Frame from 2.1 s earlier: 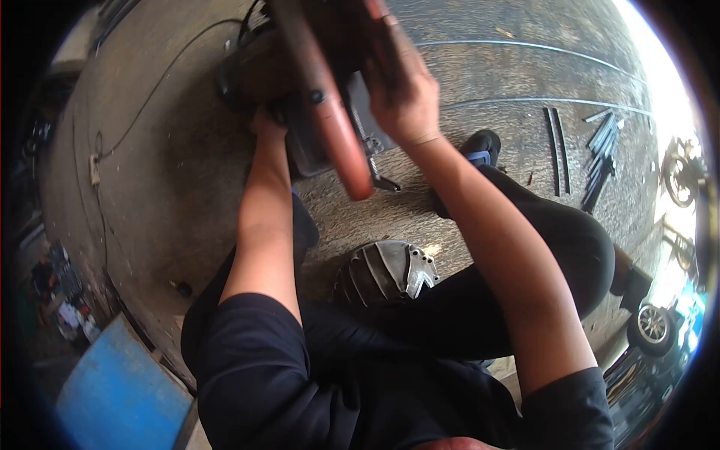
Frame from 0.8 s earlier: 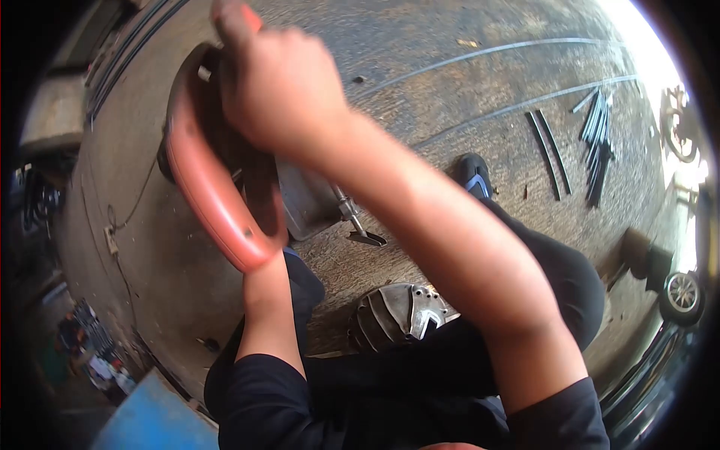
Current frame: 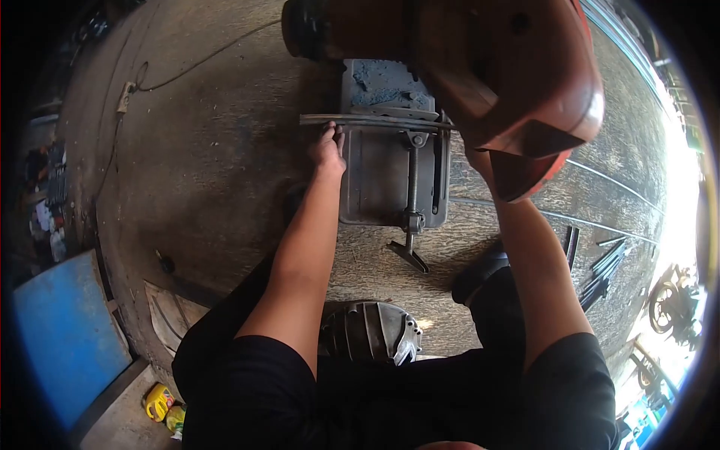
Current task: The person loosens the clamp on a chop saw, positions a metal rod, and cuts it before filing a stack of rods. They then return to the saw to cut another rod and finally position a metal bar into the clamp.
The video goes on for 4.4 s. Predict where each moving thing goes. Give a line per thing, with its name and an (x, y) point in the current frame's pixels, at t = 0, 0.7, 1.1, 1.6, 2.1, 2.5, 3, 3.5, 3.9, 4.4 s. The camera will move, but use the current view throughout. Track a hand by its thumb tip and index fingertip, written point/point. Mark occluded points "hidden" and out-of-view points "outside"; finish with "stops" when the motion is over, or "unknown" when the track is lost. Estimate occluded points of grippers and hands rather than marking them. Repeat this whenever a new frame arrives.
red chop saw: (484, 67) (484, 67) (484, 67) (484, 67) (469, 84) (439, 128) (454, 130) (479, 140) (477, 137) (440, 133)
long metal rod: (596, 173) (591, 171) (596, 172) (612, 235) stops
left hand: (331, 126)/(329, 122) (332, 123)/(331, 119) (331, 124)/(329, 120) (331, 125)/(329, 121) (334, 127)/(333, 123) (336, 127)/(330, 122) (350, 140)/(347, 124) (337, 142)/(329, 132) (342, 127)/(337, 125) (290, 137)/(295, 137)
right hand: (470, 136)/(474, 138) (470, 121)/(473, 121) (477, 119)/(479, 118) (500, 53)/(495, 47) (552, 19)/outside (508, 139)/(534, 96) (496, 187)/(531, 150) (484, 192)/(523, 156) (483, 192)/(523, 156) (491, 185)/(525, 153)

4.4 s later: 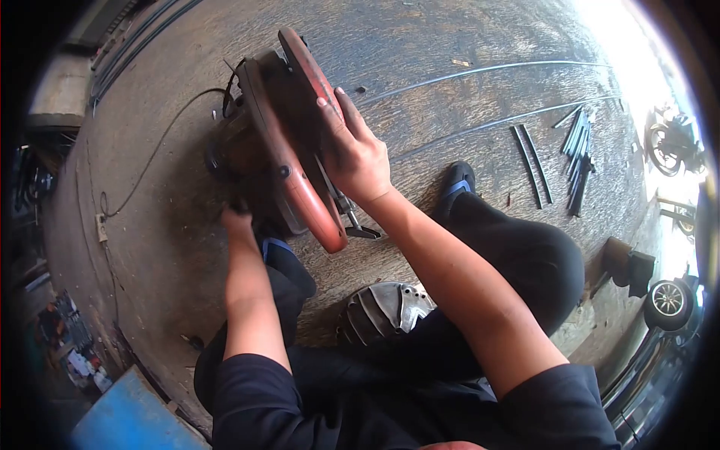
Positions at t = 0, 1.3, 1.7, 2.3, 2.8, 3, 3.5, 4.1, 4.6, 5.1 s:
red chop saw: (287, 129) (298, 150) (301, 142) (299, 143) (297, 144) (296, 144) (294, 143) (290, 143) stops
saw clamp screw with T-handle: (362, 232) (360, 230) (361, 228) (358, 226) (357, 223) stops
left hand: (230, 193)/(235, 191) (317, 177)/(315, 163) (321, 176)/(316, 164) (324, 177)/(317, 166) unknown
right hand: (331, 139)/(322, 101) (360, 235)/(368, 226) (364, 231)/(370, 219) (353, 230)/(355, 221) (358, 220)/(364, 215) (363, 226)/(375, 218) (363, 222)/(370, 214) (354, 224)/(351, 220) (355, 222)/(358, 222) (361, 225)/(369, 217)

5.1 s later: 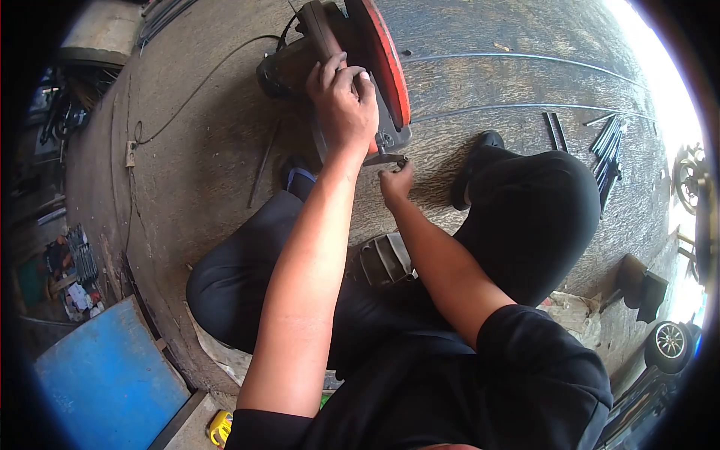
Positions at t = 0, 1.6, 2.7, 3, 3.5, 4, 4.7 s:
red chop saw: (340, 52) hidden (340, 52) (339, 51) (339, 67) stops
right hand: (391, 164)/(399, 159) (385, 155)/(392, 153) (379, 157)/(382, 160) (383, 148)/(384, 155) (395, 142)/(378, 149) (399, 143)/(397, 151) (392, 145)/(397, 145)

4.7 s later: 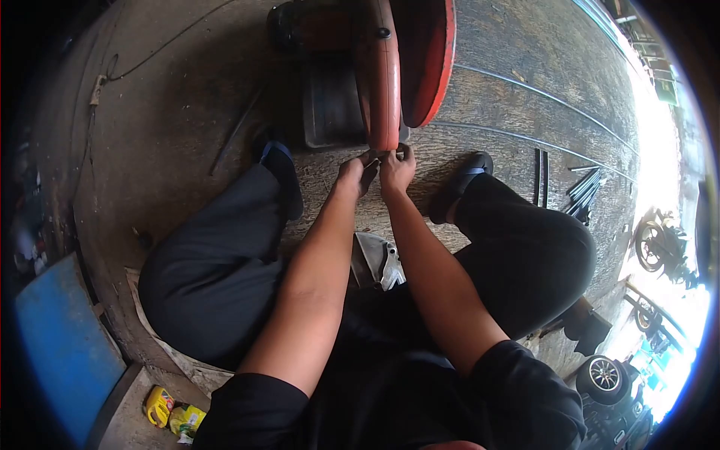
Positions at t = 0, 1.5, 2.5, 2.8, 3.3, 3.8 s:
red chop saw: (380, 51) (403, 52) (403, 39) (398, 42) (392, 23) (385, 5)
left hand: (369, 151)/(374, 151) (417, 91)/(381, 65) (426, 36)/(414, 41) (425, 15)/(421, 27) (421, 0)/outside outside
right hand: (391, 144)/(394, 145) (402, 148)/(379, 153) (403, 148)/(372, 133) (401, 151)/(376, 130) (402, 149)/(377, 136) (521, 107)/(513, 103)

